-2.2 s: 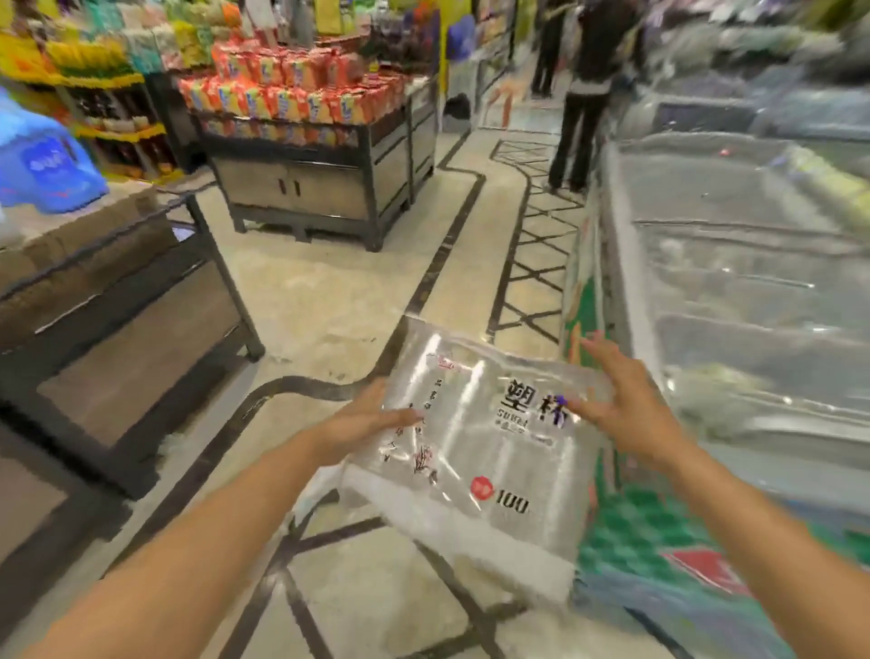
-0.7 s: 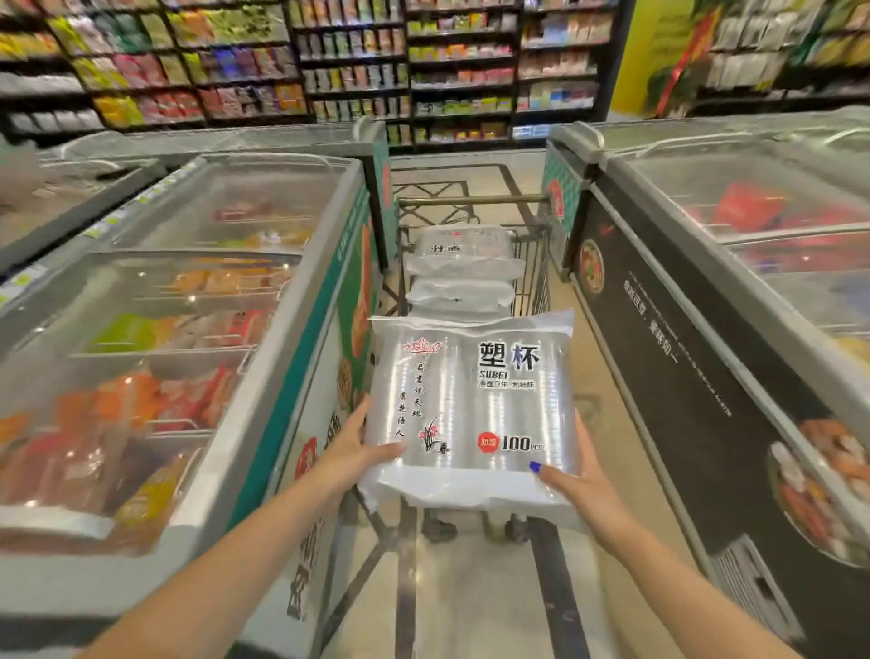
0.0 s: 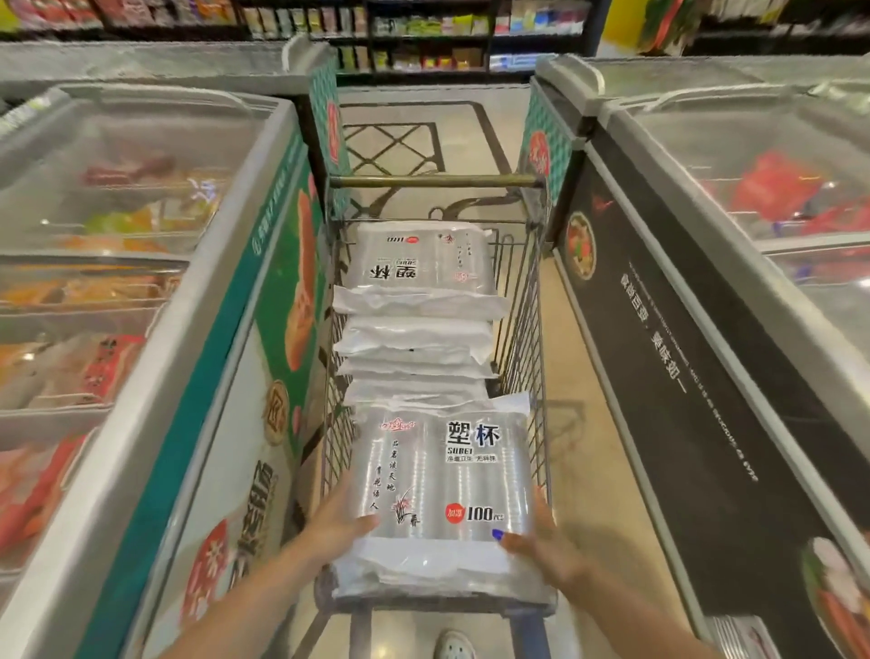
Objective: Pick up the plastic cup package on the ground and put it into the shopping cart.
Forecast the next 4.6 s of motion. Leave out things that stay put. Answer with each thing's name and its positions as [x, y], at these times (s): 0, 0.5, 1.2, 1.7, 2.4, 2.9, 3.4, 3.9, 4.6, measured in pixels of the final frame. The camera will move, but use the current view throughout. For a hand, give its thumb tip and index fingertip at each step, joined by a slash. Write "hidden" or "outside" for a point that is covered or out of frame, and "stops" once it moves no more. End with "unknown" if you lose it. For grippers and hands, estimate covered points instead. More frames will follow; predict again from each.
clear pack of plastic cups: [439, 492] [429, 480] [420, 459] [424, 491] stops
left hand: [405, 511]/[362, 460] [379, 496]/[354, 458] [377, 441]/[355, 400] [189, 617]/[140, 497] unknown
right hand: [490, 541]/[513, 484] [471, 509]/[496, 474] [463, 475]/[488, 428] [260, 603]/[277, 468] unknown

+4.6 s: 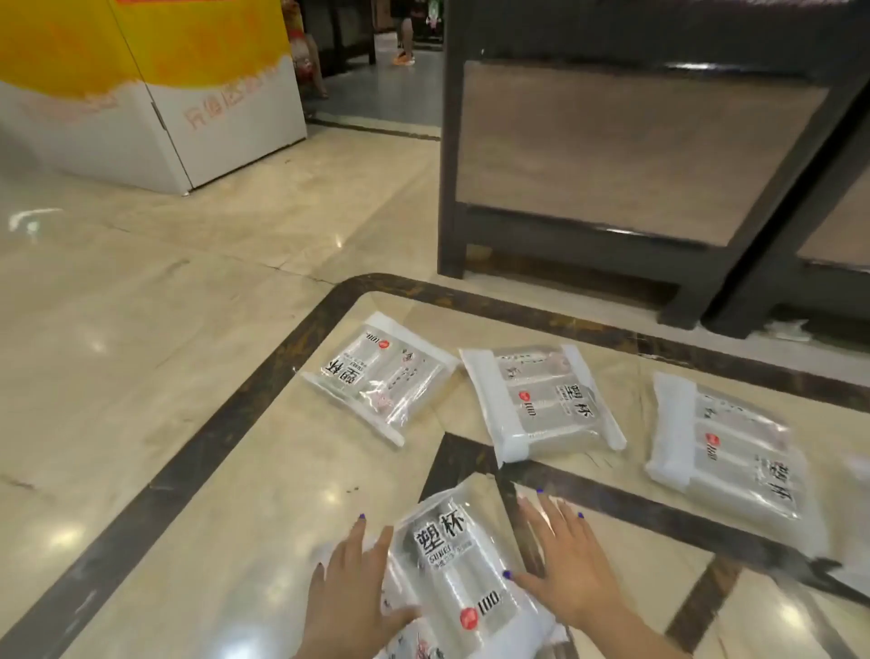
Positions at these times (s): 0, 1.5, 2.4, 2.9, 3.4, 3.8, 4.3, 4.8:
clear pack of plastic cups: [459, 584] [512, 260] hidden hidden hidden hidden hidden hidden
left hand: [430, 591]/[384, 527] [427, 284]/[286, 201] unknown
right hand: [502, 570]/[523, 484] [697, 318]/[794, 221] unknown

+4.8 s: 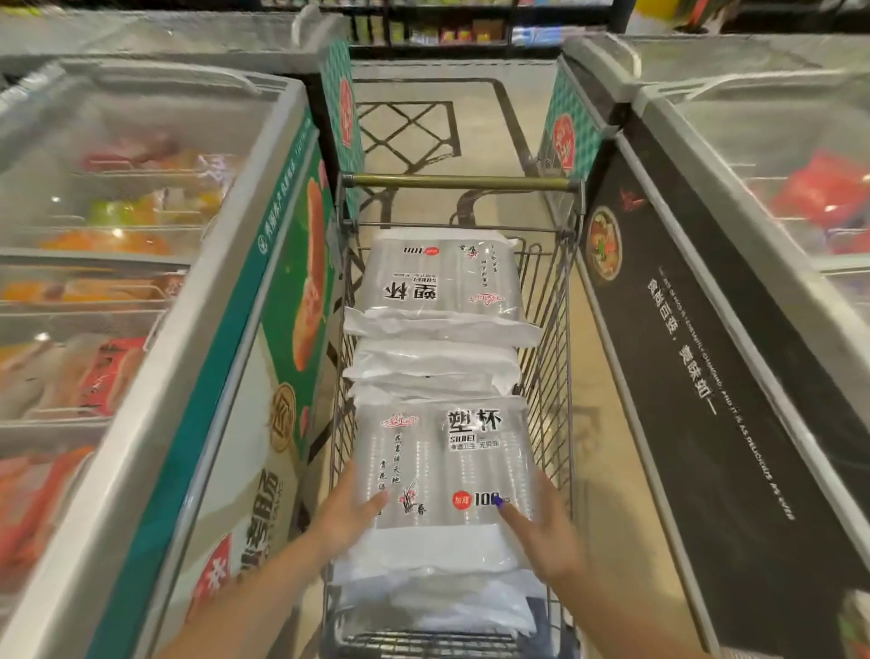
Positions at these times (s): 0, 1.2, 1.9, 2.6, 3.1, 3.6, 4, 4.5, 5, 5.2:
clear pack of plastic cups: [440, 482] outside hidden hidden hidden hidden hidden hidden hidden hidden
left hand: [396, 488]/[352, 451] outside unknown
right hand: [493, 498]/[534, 467] outside/[126, 579] unknown

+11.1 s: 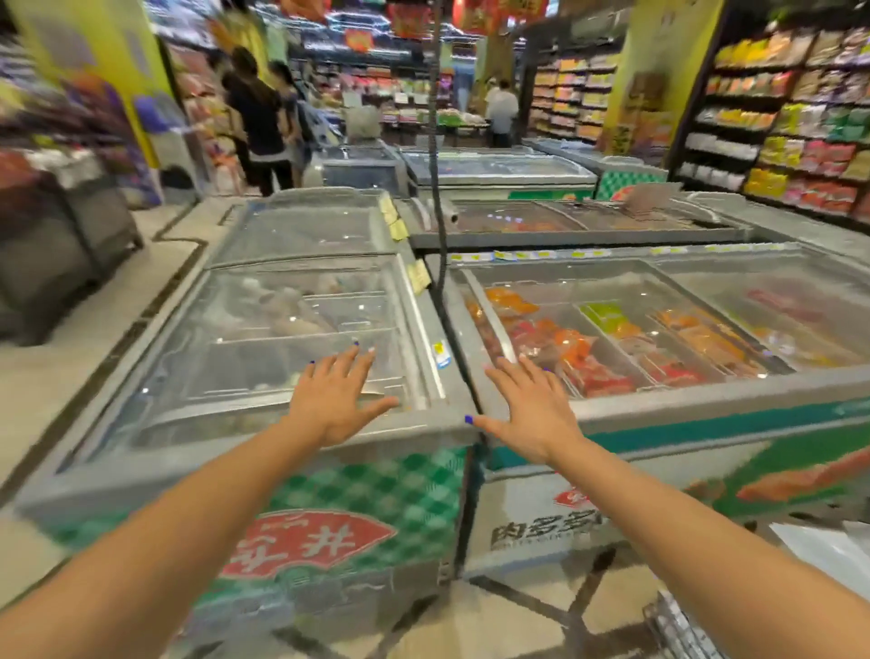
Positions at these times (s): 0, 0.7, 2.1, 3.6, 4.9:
right hand: [469, 412]/[483, 357] outside outside outside outside

